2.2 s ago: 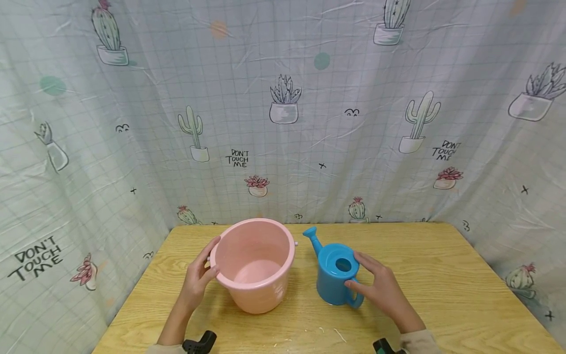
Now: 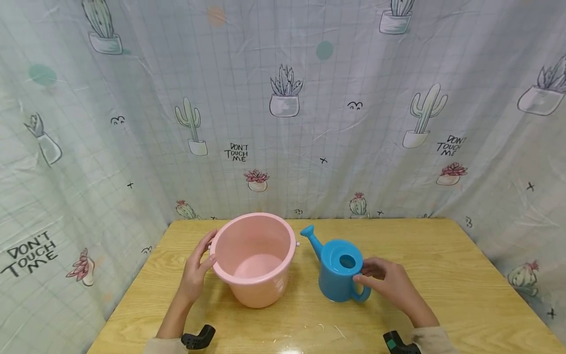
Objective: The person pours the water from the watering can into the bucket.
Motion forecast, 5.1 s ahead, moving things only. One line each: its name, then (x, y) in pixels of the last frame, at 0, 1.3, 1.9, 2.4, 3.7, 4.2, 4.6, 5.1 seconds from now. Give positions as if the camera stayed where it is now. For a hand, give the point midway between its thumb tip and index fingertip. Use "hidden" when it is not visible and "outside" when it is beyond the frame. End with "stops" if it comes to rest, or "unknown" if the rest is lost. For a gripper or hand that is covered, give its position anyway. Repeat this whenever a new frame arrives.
blue plastic watering can: (339, 270) (339, 272) (341, 272) (342, 271) (348, 272) (351, 267) stops
right hand: (354, 272) (357, 281) (358, 278) (363, 272) (373, 270) (381, 268) stops

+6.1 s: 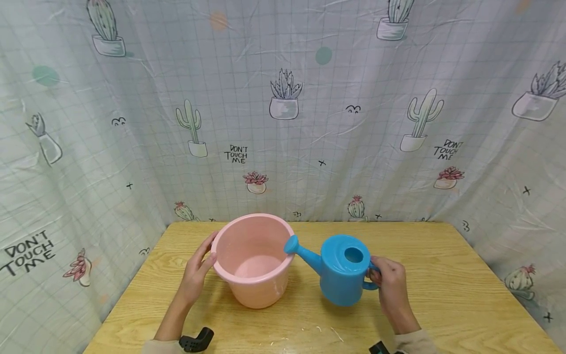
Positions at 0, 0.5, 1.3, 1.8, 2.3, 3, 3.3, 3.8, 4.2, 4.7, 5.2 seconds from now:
right hand: (376, 269) (369, 257) (362, 255) (361, 255) (361, 253) (360, 250) (359, 247) stops

